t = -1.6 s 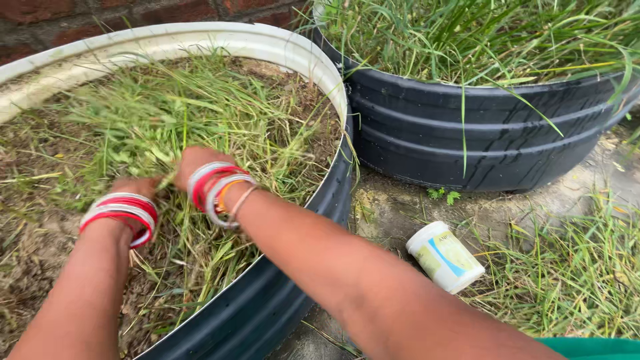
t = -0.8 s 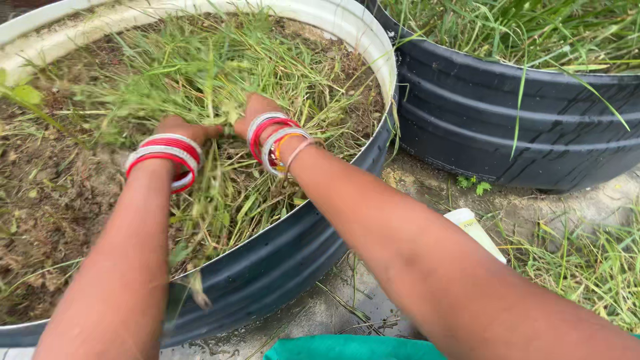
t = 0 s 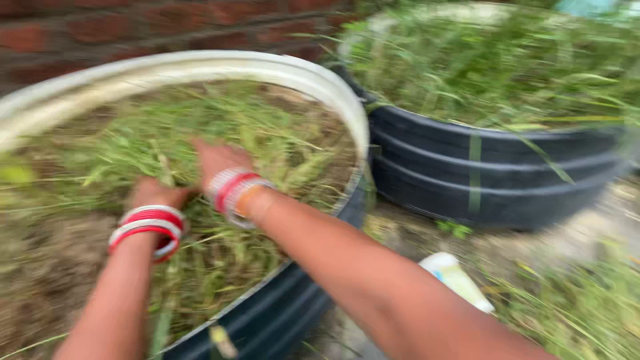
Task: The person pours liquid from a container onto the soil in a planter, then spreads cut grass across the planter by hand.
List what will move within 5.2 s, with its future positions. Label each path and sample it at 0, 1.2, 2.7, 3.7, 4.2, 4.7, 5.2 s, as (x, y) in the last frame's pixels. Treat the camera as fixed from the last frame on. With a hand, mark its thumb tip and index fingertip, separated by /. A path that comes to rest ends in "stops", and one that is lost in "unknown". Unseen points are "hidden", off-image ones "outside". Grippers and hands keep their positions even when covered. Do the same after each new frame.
clump of cut green grass: (175, 150) (153, 117) (212, 172) (218, 168) (224, 168) (185, 171) (199, 172)
left hand: (194, 192)/(160, 193) (149, 167)/(120, 158) (248, 205)/(196, 187) (261, 179)/(217, 173) (223, 203)/(207, 204) (146, 153)/(148, 160) (174, 177)/(74, 135)
right hand: (196, 186)/(197, 141) (186, 133)/(187, 107) (247, 255)/(243, 245) (236, 241)/(224, 227) (245, 221)/(235, 215) (223, 218)/(243, 190) (228, 241)/(213, 204)

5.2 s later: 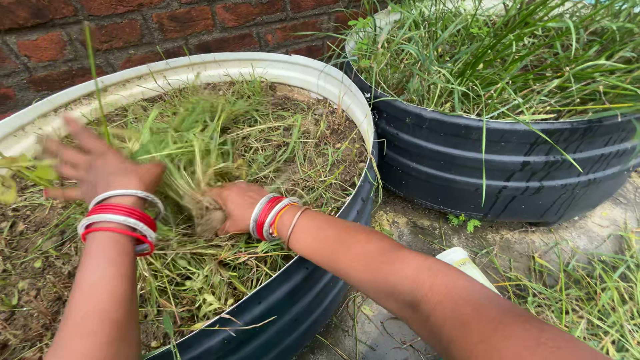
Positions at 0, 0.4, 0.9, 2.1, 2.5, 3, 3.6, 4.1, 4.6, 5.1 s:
clump of cut green grass: (190, 165) (197, 154) (147, 147) (145, 148) (162, 145) (196, 156) (200, 159) (186, 173) (166, 164) (123, 167)
left hand: (165, 170)/(60, 128) (210, 196)/(190, 193) (147, 166)/(138, 157) (156, 162)/(144, 163) (173, 173)/(149, 162) (184, 187)/(144, 164) (178, 193)/(183, 185) (176, 206)/(168, 201) (132, 161)/(139, 165) outside/(2, 122)
right hand: (221, 234)/(206, 198) (230, 247)/(207, 229) (139, 166)/(200, 151) (176, 174)/(183, 138) (226, 159)/(232, 123) (225, 173)/(214, 126) (201, 203)/(192, 171) (181, 191)/(189, 159) (156, 227)/(155, 172) (212, 235)/(221, 229)

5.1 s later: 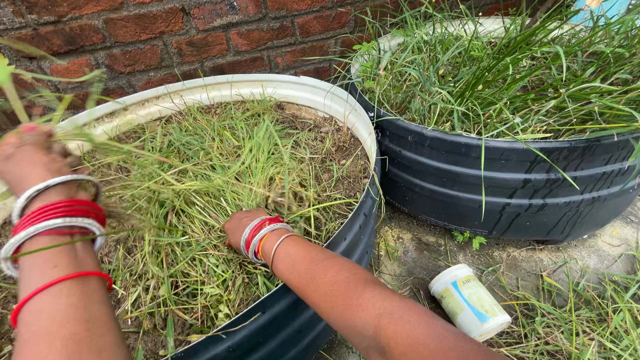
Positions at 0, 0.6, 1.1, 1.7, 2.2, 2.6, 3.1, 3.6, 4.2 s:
clump of cut green grass: (150, 175) (211, 196) (190, 194) (204, 181) (218, 182) (204, 188) (228, 171) (225, 198) (215, 186)
handful of pale grass stalks: hidden hidden hidden hidden hidden (222, 159) (230, 171) (157, 74) (211, 74)
left hand: (40, 130)/(45, 133) (207, 194)/(216, 200) (112, 168)/(121, 164) (179, 171)/(185, 174) (212, 230)/(188, 228) (158, 179)/(168, 180) (193, 172)/(196, 163) (243, 213)/(248, 197) (106, 116)/(109, 122)
right hand: (231, 242)/(239, 236) (206, 228)/(209, 159) (263, 216)/(264, 213) (221, 213)/(213, 204) (226, 212)/(251, 210) (212, 177)/(207, 185) (208, 182)/(205, 191) (153, 117)/(156, 113) (201, 101)/(213, 103)

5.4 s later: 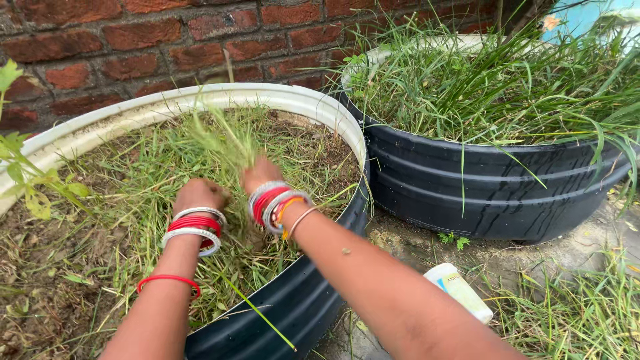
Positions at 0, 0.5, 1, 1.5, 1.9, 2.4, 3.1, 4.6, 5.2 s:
handful of pale grass stalks: (238, 155) (263, 59) outside outside outside outside hidden hidden hidden
left hand: (229, 200)/(218, 196) (264, 70)/(268, 80) outside outside outside outside (459, 94)/(445, 86) (197, 195)/(191, 196) (189, 197)/(187, 210)
right hand: (245, 169)/(247, 172) (268, 81)/(270, 88) outside/(602, 8) outside outside outside (443, 87)/(448, 69) (211, 214)/(210, 205) (215, 212)/(218, 213)

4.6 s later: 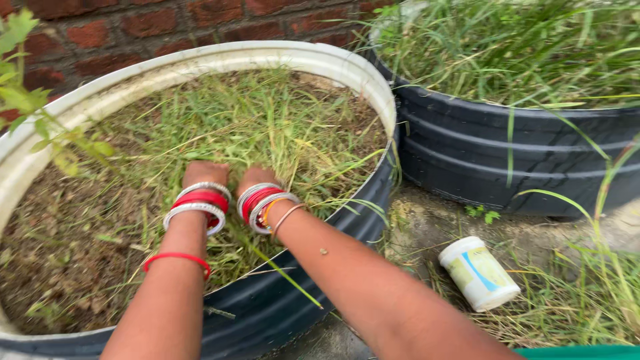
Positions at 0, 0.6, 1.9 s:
clump of cut green grass: (240, 145) (239, 152) (193, 160)
left hand: (227, 170)/(221, 171) (220, 172)/(218, 185) (173, 149)/(182, 151)
right hand: (244, 189)/(242, 180) (246, 187)/(250, 188) (218, 200)/(212, 155)

